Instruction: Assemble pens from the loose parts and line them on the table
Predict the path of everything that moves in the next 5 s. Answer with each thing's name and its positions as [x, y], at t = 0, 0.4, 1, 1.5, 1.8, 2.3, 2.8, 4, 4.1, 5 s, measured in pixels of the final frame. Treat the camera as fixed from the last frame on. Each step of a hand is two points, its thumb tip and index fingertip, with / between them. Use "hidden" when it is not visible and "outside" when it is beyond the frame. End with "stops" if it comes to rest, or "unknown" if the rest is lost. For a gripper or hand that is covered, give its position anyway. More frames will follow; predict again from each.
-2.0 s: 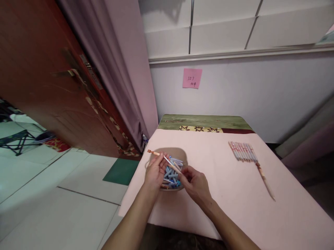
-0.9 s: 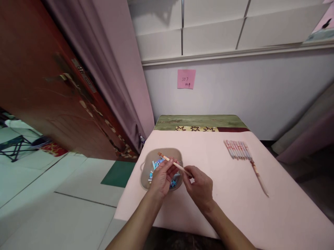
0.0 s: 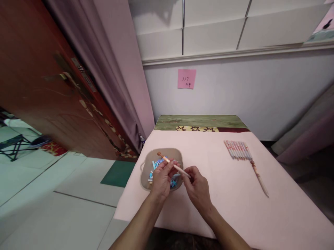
peach pen with brown topper: [174, 165] [174, 166] [175, 168] [175, 167] [174, 167] [176, 169] [176, 169] [183, 168] [185, 167] [253, 173]
left hand: [173, 162]/[172, 160] [173, 162]/[173, 159] [175, 163]/[176, 161] [175, 162]/[176, 160] [175, 163]/[175, 161] [176, 165]/[178, 163] [175, 164]/[177, 163] [185, 165]/[186, 164] [187, 165]/[188, 163] [178, 162]/[177, 162]
right hand: [183, 174]/[185, 175] [183, 172]/[181, 177] [185, 170]/[181, 184] [186, 170]/[182, 183] [179, 178]/[181, 179] [185, 171]/[179, 187] [186, 171]/[179, 186] [188, 177]/[186, 182] [189, 177]/[188, 181] [257, 180]/[256, 182]

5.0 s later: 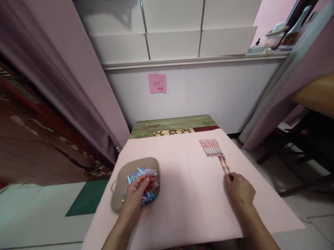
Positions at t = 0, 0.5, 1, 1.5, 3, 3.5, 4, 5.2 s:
orange pen top section: hidden hidden hidden hidden [112, 183] [113, 183] [112, 183] [137, 181]
left hand: [151, 177]/[152, 176] [137, 177]/[138, 175] [102, 186]/[100, 186] [115, 182]/[114, 182] [114, 184]/[115, 181] [116, 182]/[117, 180] [114, 183]/[115, 180] [137, 180]/[138, 179]
right hand: [228, 175]/[228, 177] [230, 175]/[232, 177] [168, 178]/[169, 179] [142, 183]/[144, 180] [135, 190]/[136, 191] [152, 187]/[153, 189] [132, 188]/[134, 186] [142, 181]/[142, 179]

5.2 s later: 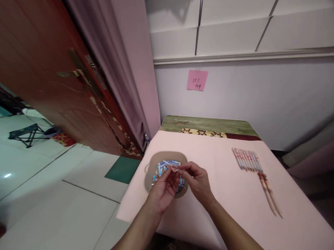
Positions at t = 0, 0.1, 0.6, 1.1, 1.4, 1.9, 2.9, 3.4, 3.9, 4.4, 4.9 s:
orange pen top section: [171, 169] [171, 170] [146, 160] [148, 163] [150, 163] [152, 163] [167, 167] [151, 162] [151, 162] [159, 165] [161, 166]
left hand: [171, 168]/[172, 167] [170, 169]/[172, 168] [145, 160]/[147, 159] [147, 162]/[149, 162] [150, 163]/[151, 162] [151, 162]/[152, 161] [166, 165]/[167, 165] [149, 161]/[152, 161] [150, 161]/[152, 161] [158, 164]/[160, 164] [159, 165]/[161, 165]
right hand: [180, 171]/[179, 169] [178, 172]/[177, 171] [178, 162]/[178, 163] [168, 173]/[168, 176] [167, 176]/[168, 180] [170, 167]/[170, 169] [168, 168]/[172, 167] [173, 173]/[173, 177] unknown

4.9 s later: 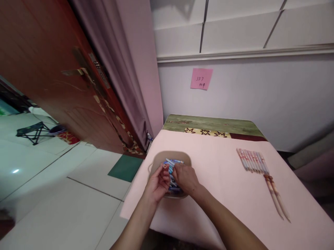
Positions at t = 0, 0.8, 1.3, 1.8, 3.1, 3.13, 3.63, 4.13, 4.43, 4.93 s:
orange pen top section: [164, 166] [170, 170] [171, 170] [172, 171] [147, 163] [147, 163] [148, 164] [168, 169] [167, 169] [143, 160]
white pen refill: hidden hidden hidden hidden hidden hidden hidden [178, 161] [175, 174] [155, 164]
left hand: [163, 165]/[165, 165] [168, 168]/[170, 168] [170, 169]/[172, 169] [171, 170]/[173, 170] [145, 164]/[150, 162] [145, 164]/[150, 162] [147, 165]/[148, 163] [167, 169]/[169, 167] [168, 171]/[169, 168] [143, 163]/[143, 161]
right hand: [174, 169]/[175, 171] [180, 166]/[179, 163] [176, 172]/[174, 171] [177, 174]/[173, 172] [187, 167]/[184, 167] [185, 168]/[183, 168] [173, 178]/[172, 178] [181, 169]/[179, 169] [177, 176]/[179, 180] [186, 162]/[186, 163]

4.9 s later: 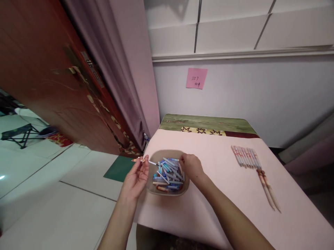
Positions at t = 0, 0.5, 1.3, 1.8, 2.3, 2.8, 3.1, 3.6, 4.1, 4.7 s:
orange pen top section: [139, 160] [143, 164] [157, 161] [172, 168] [174, 173] [176, 177] [179, 182] stops
white pen refill: [152, 162] [155, 167] [169, 166] [182, 175] [184, 178] [186, 182] hidden hidden hidden hidden
pale peach pen barrel: hidden hidden [184, 178] [191, 183] [197, 184] [197, 192] [194, 193] stops
left hand: [140, 162]/[140, 160] [145, 165]/[144, 163] [159, 163]/[158, 161] [174, 169]/[174, 167] [176, 174]/[177, 171] [179, 177]/[180, 177] [183, 183]/[182, 180] [183, 184]/[181, 181] [186, 186]/[183, 183] [186, 186]/[184, 182]
right hand: [183, 160]/[182, 162] [175, 162]/[177, 162] [186, 180]/[185, 183] [194, 185]/[191, 188] [200, 187]/[194, 185] [200, 197]/[198, 192] [199, 198]/[197, 194] [198, 198]/[197, 198] [198, 199]/[197, 199] [198, 196]/[196, 192]

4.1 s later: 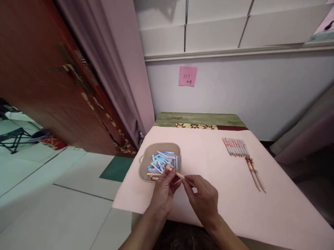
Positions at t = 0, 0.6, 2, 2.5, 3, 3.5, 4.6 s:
orange pen top section: [170, 169] [170, 167] [167, 167] [172, 165] [171, 161] [180, 155] [182, 148]
pale peach pen barrel: [181, 176] [182, 176] [179, 177] [182, 177] [181, 172] [186, 166] [188, 159]
left hand: [176, 170]/[173, 169] [176, 170]/[174, 167] [173, 170]/[172, 166] [176, 168]/[175, 167] [178, 164]/[178, 170] [157, 159]/[158, 160] [154, 162]/[155, 164]
right hand: [186, 180]/[185, 181] [186, 178]/[185, 176] [182, 183]/[184, 187] [183, 182]/[182, 181] [184, 176]/[180, 179] [187, 167]/[185, 171] [189, 158]/[186, 163]

